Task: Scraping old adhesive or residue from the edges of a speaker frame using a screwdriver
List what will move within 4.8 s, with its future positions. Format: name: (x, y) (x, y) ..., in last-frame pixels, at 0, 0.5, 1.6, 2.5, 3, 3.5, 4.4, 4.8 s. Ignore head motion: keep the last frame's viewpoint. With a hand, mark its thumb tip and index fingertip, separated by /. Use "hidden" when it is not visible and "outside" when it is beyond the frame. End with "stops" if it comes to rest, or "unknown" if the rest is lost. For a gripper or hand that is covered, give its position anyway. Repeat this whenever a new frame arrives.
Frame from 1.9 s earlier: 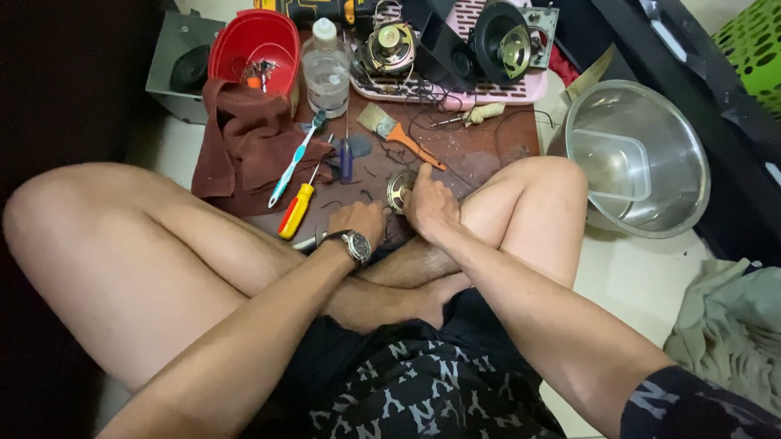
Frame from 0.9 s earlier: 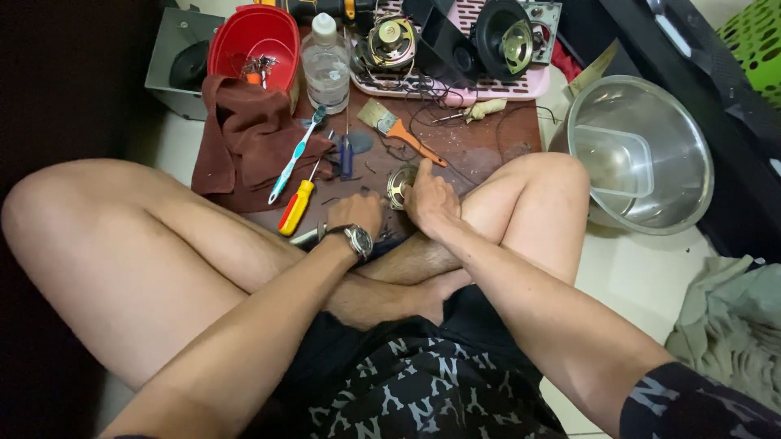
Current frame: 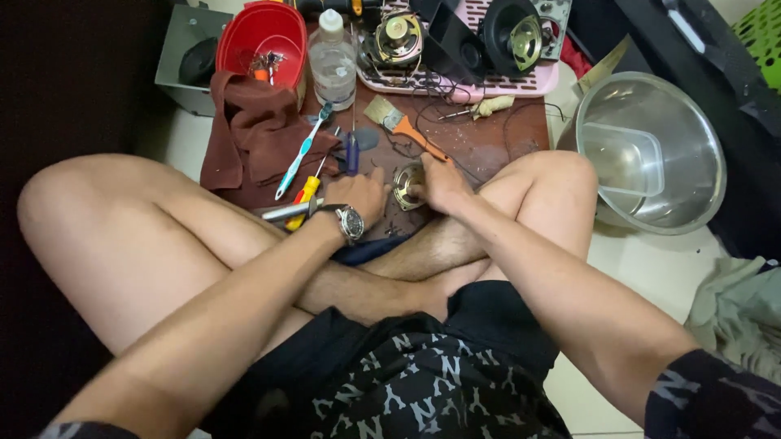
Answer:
left hand: (387, 188)/(371, 191) (367, 188)/(357, 195) (362, 196)/(364, 194) (372, 203)/(363, 207) stops
right hand: (414, 190)/(422, 168) (402, 204)/(411, 169) (402, 197)/(406, 167) (403, 194)/(413, 165) stops

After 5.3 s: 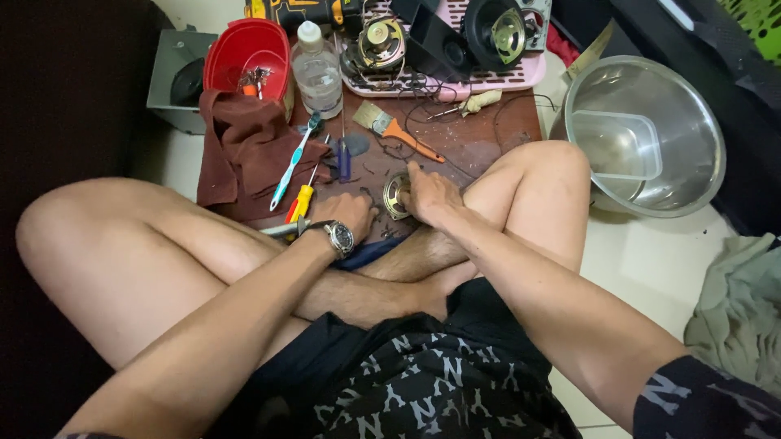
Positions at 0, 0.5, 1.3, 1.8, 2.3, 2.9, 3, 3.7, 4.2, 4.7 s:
small metal speaker frame: (398, 196) (397, 197) (398, 200) (398, 195) (399, 193) (409, 149) (409, 149) (407, 193) (436, 158) (444, 152)
knife with silver handle: (307, 226) (311, 226) (317, 226) (319, 227) (315, 226) (322, 205) (322, 205) (342, 213) (340, 208) (316, 206)
left hand: (373, 210)/(361, 214) (376, 207)/(364, 212) (376, 215)/(367, 217) (381, 213)/(371, 216) (382, 214)/(374, 217) (361, 183)/(354, 189) (360, 182)/(353, 184) (382, 192)/(374, 196) (353, 203)/(337, 188) (349, 200)/(359, 195)
right hand: (403, 197)/(414, 168) (402, 198)/(415, 167) (403, 201)/(416, 170) (401, 198)/(416, 169) (407, 192)/(415, 168) (423, 162)/(415, 138) (424, 165)/(414, 138) (397, 181)/(400, 172) (448, 139)/(434, 146) (459, 131)/(442, 139)

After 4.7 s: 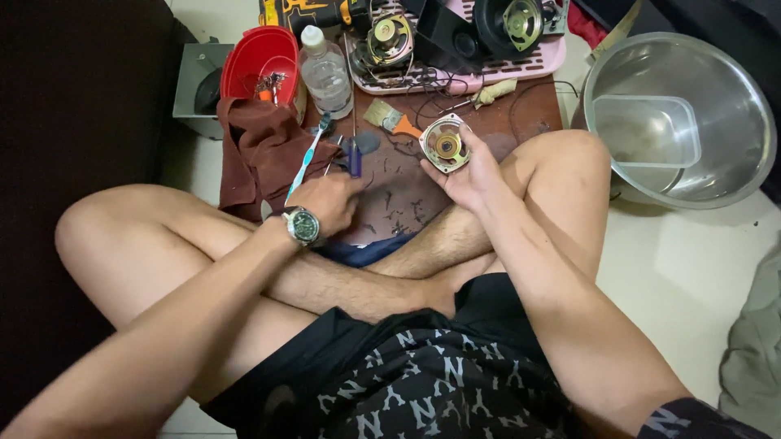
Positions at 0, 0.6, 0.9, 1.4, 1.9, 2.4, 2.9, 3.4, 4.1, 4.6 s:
small metal speaker frame: (447, 144) (447, 145) (447, 145) (448, 147) (438, 170) (427, 183) (430, 181) (438, 179) stops
knife with silver handle: (320, 204) (323, 200) (342, 224) (346, 206) (367, 190) stops
dark blue screwdriver: (354, 146) (354, 146) (354, 146) (354, 146) (355, 118) (349, 152) stops
left hand: (351, 196)/(362, 191) (346, 207)/(342, 203) (357, 228)/(366, 227) (371, 198)/(374, 192) (363, 144)/(358, 132) (377, 194)/(381, 174) (420, 203)/(419, 203) (416, 197)/(414, 201) (422, 198)/(421, 204) (426, 205)/(425, 202)
right hand: (461, 121)/(445, 131) (465, 121)/(445, 133) (465, 120)/(446, 132) (485, 118)/(446, 127) (463, 141)/(430, 152) (438, 129)/(406, 166) (438, 145)/(423, 164) (456, 142)/(426, 155) (459, 147)/(430, 155) (465, 146)/(434, 155)

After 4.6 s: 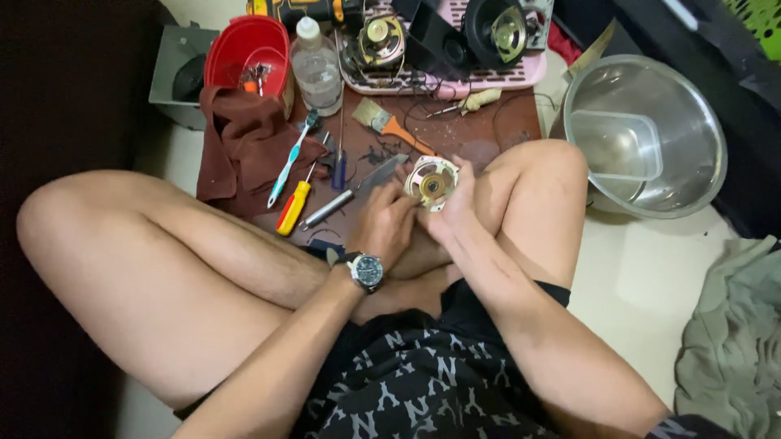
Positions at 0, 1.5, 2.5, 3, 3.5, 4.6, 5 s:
left hand: (417, 209)/(416, 206) (424, 206)/(428, 206) (408, 206)/(416, 208) (411, 204)/(420, 204) (399, 201)/(407, 204) (401, 205)/(410, 206) (397, 200)/(401, 199)

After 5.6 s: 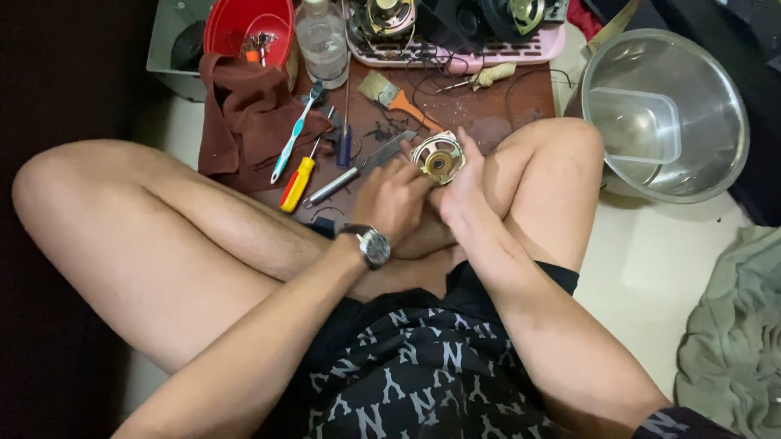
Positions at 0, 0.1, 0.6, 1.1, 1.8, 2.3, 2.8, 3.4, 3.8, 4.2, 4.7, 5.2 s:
small metal speaker frame: (437, 159) (435, 164) (438, 163) (439, 164) (436, 161) (435, 155) (423, 160) (425, 170) (432, 165) (430, 169) (438, 174) (435, 174)
left hand: (422, 186)/(427, 186) (413, 187)/(417, 184) (420, 192)/(428, 188) (431, 195)/(437, 190) (447, 184)/(446, 182) (446, 175)/(440, 177) (424, 184)/(422, 185) (424, 196)/(424, 195) (434, 196)/(441, 192) (414, 198)/(418, 201) (424, 197)/(425, 200) (413, 190)/(419, 191)
right hand: (464, 129)/(437, 134) (458, 136)/(434, 137) (463, 137)/(437, 137) (464, 138)/(439, 135) (460, 139)/(430, 138) (464, 130)/(432, 134) (444, 134)/(424, 142) (443, 136)/(415, 142) (470, 133)/(428, 135) (444, 139)/(424, 144) (453, 137)/(434, 139) (458, 133)/(431, 140)

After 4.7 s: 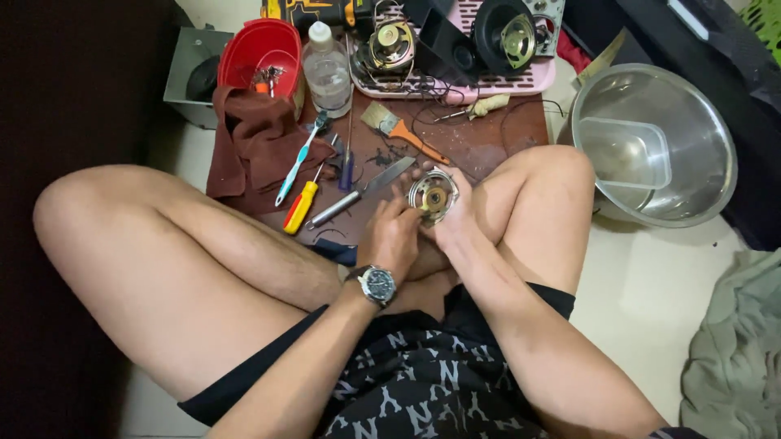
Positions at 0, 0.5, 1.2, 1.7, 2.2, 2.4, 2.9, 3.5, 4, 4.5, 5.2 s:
left hand: (418, 218)/(420, 221) (408, 212)/(413, 213) (407, 221)/(412, 217) (408, 215)/(409, 215) (415, 219)/(411, 221) (422, 220)/(419, 219) (424, 207)/(423, 205) (421, 199)/(417, 202) (424, 216)/(425, 216) (433, 217)/(438, 219) (420, 212)/(419, 212)
right hand: (445, 161)/(428, 163) (451, 158)/(425, 164) (459, 158)/(433, 163) (458, 158)/(429, 162) (453, 160)/(427, 168) (453, 158)/(426, 165) (460, 153)/(434, 160) (454, 155)/(430, 154) (446, 155)/(432, 164) (457, 155)/(441, 159) (456, 159)/(439, 161)

